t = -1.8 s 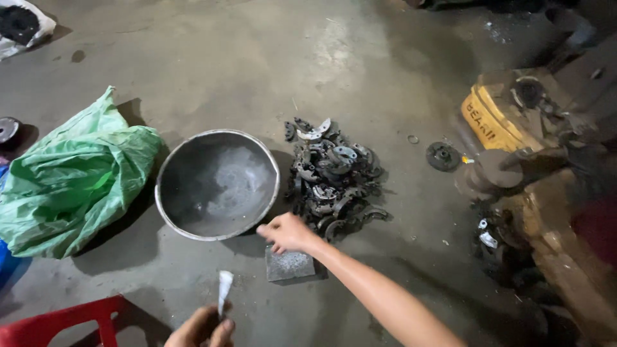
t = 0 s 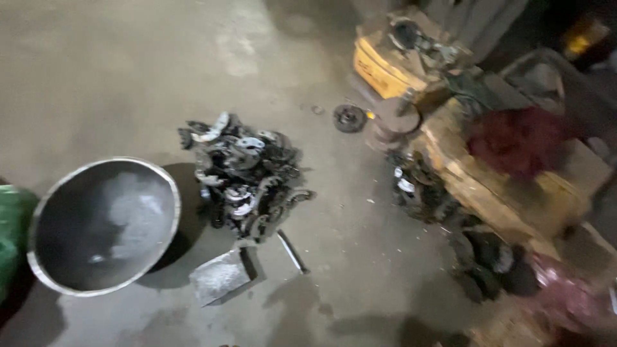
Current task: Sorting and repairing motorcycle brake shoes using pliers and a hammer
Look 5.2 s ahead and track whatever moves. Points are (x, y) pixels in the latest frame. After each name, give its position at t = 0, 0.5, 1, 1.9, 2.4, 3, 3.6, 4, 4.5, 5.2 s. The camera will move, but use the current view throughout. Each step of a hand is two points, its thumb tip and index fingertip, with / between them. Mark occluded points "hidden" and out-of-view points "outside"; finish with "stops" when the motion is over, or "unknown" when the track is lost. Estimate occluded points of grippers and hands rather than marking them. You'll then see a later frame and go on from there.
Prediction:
steel hammer: hidden (349, 244) (338, 247) (338, 247) (338, 247) (352, 242) (235, 267) (206, 276) (196, 260) (231, 271)
dark curved brake shoe: hidden hidden hidden (254, 197) (225, 270) (227, 281) (225, 285) stops

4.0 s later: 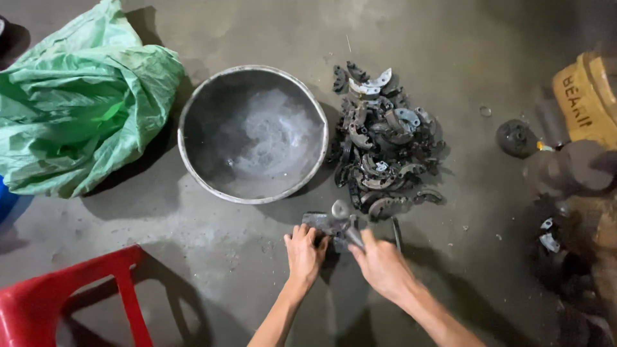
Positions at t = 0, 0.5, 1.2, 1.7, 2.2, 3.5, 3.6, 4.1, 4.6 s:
steel hammer: (349, 229) (368, 218) (372, 237) (452, 233) (445, 240) (471, 255) (472, 255) (480, 254) (480, 254)
dark curved brake shoe: (333, 238) (337, 235) (333, 234) (323, 234) (291, 144) (278, 134) stops
worn brake shoe with spring: hidden hidden hidden hidden (379, 201) (383, 208) (383, 209) (400, 224) (404, 249)
left hand: (326, 239)/(320, 236) (328, 238)/(321, 235) (328, 238)/(319, 236) (312, 236)/(305, 235) (281, 138)/(269, 134) (373, 221)/(376, 213) (375, 219)/(375, 214) (405, 230)/(405, 223) (401, 251)/(408, 245)
right hand: (355, 250)/(361, 245) (364, 242)/(369, 236) (368, 256)/(377, 257) (441, 250)/(444, 253) (432, 255)/(440, 263) (459, 276)/(474, 268) (452, 275)/(470, 264) (410, 251)/(429, 220) (412, 259)/(415, 235)

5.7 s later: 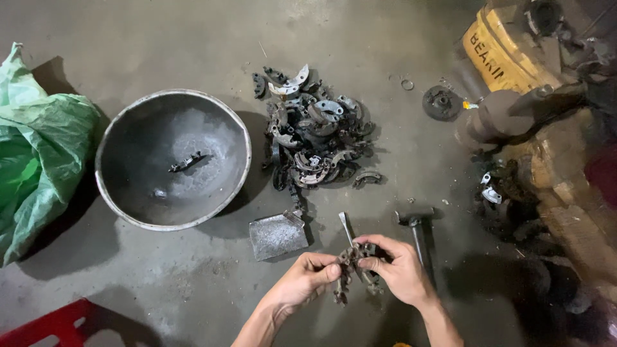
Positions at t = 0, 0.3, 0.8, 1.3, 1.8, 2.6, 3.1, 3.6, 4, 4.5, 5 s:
flat steel chisel: (348, 232) (348, 232) (348, 232) (348, 232) (348, 232) (340, 235) (347, 261) (333, 255) (332, 257) (329, 257) (333, 262)
worn brake shoe with spring: (357, 263) (355, 262) (357, 270) (355, 266) (339, 254) (325, 251) stops
left hand: (340, 268)/(347, 274) (336, 265)/(346, 272) (338, 273)/(344, 269) (339, 271)/(342, 259) (327, 256)/(330, 252) (312, 256)/(316, 252) (314, 255)/(318, 253) (315, 252)/(321, 251) (314, 253)/(321, 254) (316, 254)/(320, 254) (313, 257)/(314, 256)
right hand: (359, 265)/(355, 242) (358, 260)/(355, 239) (365, 267)/(354, 241) (367, 254)/(355, 241) (354, 245)/(346, 235) (351, 264)/(352, 252) (350, 277)/(350, 270) (340, 270)/(333, 275) (338, 270)/(335, 279) (334, 267)/(335, 282) (321, 269)/(323, 281)

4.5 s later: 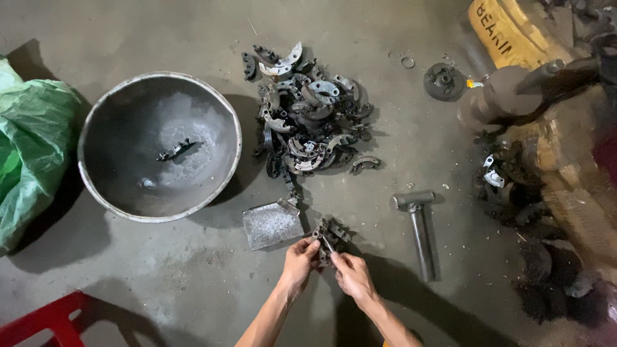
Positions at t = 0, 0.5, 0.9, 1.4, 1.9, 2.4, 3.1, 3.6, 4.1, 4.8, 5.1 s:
flat steel chisel: (331, 248) (334, 253) (334, 255) (332, 254) (331, 255) (331, 254) (379, 224) (393, 228) stops
worn brake shoe with spring: (329, 237) (325, 238) (326, 240) (324, 241) (325, 240) (326, 236) (330, 237) (332, 253) (349, 253) (356, 239) (341, 248)
left hand: (317, 243)/(321, 242) (314, 245)/(315, 244) (312, 246)/(315, 240) (312, 246)/(318, 244) (313, 246)/(318, 243) (313, 246)/(314, 241) (320, 253)/(320, 240) (315, 249)/(325, 238) (326, 258)/(330, 243) (333, 246)/(325, 224) (330, 246)/(338, 236)
right hand: (336, 255)/(337, 270) (322, 257)/(325, 269) (325, 262)/(333, 259) (331, 258)/(332, 270) (323, 261)/(327, 269) (324, 262)/(325, 255) (371, 241)/(373, 226) (338, 257)/(332, 243) (346, 255)/(345, 247) (366, 233)/(361, 227) (345, 260)/(338, 234)

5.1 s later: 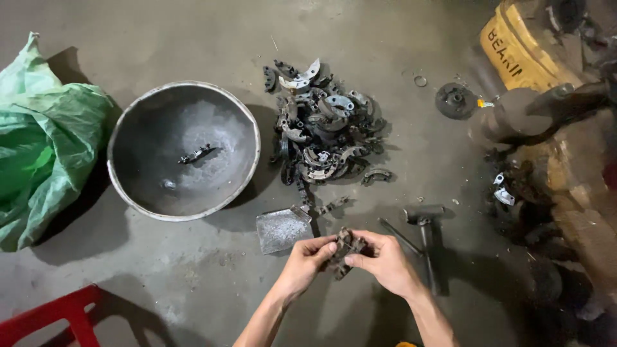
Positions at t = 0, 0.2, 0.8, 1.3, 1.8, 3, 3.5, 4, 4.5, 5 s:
flat steel chisel: (400, 236) (400, 236) (400, 236) (400, 236) (400, 236) (400, 236) (400, 236) (372, 244) (343, 248) (339, 248)
worn brake shoe with spring: (345, 251) (349, 249) (361, 258) (363, 242) (344, 249) (334, 249) (328, 253) (325, 246) (320, 249) (320, 250)
worn grey brake shoe: hidden hidden (332, 247) (321, 244) (316, 232) stops
left hand: (335, 248)/(342, 239) (335, 254)/(339, 239) (340, 260)/(334, 244) (323, 251)/(320, 236) (347, 260)/(341, 234) (331, 246)/(331, 244) (322, 247)/(323, 246) (320, 244)/(321, 240) (324, 249)/(327, 246) (324, 250)/(326, 246)
right hand: (349, 263)/(343, 237) (354, 256)/(351, 237) (356, 254)/(357, 251) (363, 241)/(363, 228) (353, 255)/(350, 239) (339, 255)/(336, 246) (359, 244)/(358, 227) (374, 254)/(371, 240) (350, 260)/(347, 249) (347, 260)/(344, 251)

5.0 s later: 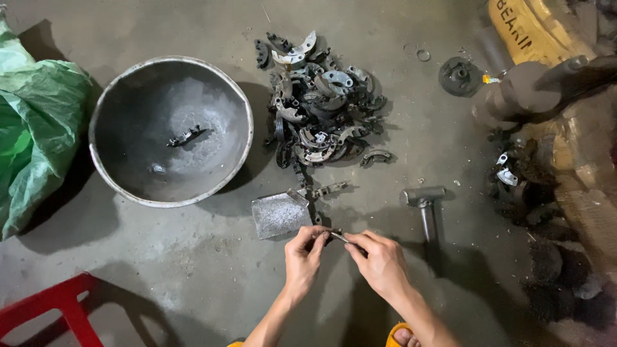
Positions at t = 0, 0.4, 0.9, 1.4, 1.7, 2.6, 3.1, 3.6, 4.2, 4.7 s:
flat steel chisel: (345, 240) (339, 240) (337, 248) (351, 249) (372, 234) (382, 244) stops
worn brake shoe with spring: (322, 237) (319, 242) (321, 253) (327, 259) (331, 254) (346, 251) (355, 251) (350, 268) (356, 260) (338, 260)
left hand: (326, 237)/(328, 233) (321, 240)/(324, 236) (320, 245)/(323, 242) (323, 243)/(326, 242) (326, 244)/(329, 242) (330, 251)/(329, 255) (339, 256)/(337, 262) (334, 259)/(335, 254) (337, 263)/(339, 255) (321, 250)/(323, 247)
right hand: (350, 247)/(347, 238) (346, 251)/(342, 241) (346, 256)/(341, 247) (353, 254)/(349, 243) (367, 242)/(368, 230) (348, 260)/(345, 246) (349, 259)/(353, 248) (353, 273)/(351, 265) (359, 252)/(350, 254) (347, 253)/(343, 253)

